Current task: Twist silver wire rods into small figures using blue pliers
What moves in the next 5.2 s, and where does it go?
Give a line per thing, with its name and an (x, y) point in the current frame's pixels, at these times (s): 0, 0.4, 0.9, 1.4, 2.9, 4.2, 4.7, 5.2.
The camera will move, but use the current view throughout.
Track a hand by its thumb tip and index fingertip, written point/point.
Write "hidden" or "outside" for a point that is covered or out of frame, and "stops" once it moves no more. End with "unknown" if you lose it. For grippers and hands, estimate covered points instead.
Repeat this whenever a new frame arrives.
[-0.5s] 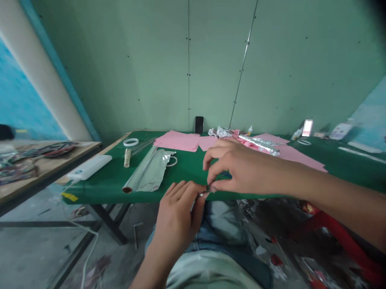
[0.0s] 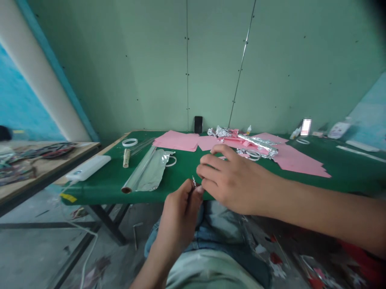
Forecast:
twisted silver wire figure: (197, 185) (197, 184) (196, 169) (203, 178) (211, 197) (210, 191) stops
blue-handled pliers: hidden hidden (225, 170) (220, 169) (224, 216) (227, 213) (228, 211) (224, 212)
left hand: (201, 186)/(195, 203) (199, 181)/(198, 190) (192, 173)/(189, 172) (198, 186)/(196, 188) (201, 203)/(206, 205) (205, 193)/(204, 202) (205, 190)/(206, 203) (205, 190)/(205, 202)
right hand: (205, 184)/(209, 185) (211, 180)/(209, 184) (227, 147)/(221, 139) (217, 173)/(218, 162) (219, 214)/(211, 191) (219, 215)/(210, 192) (219, 214)/(208, 195) (217, 216)/(206, 194)

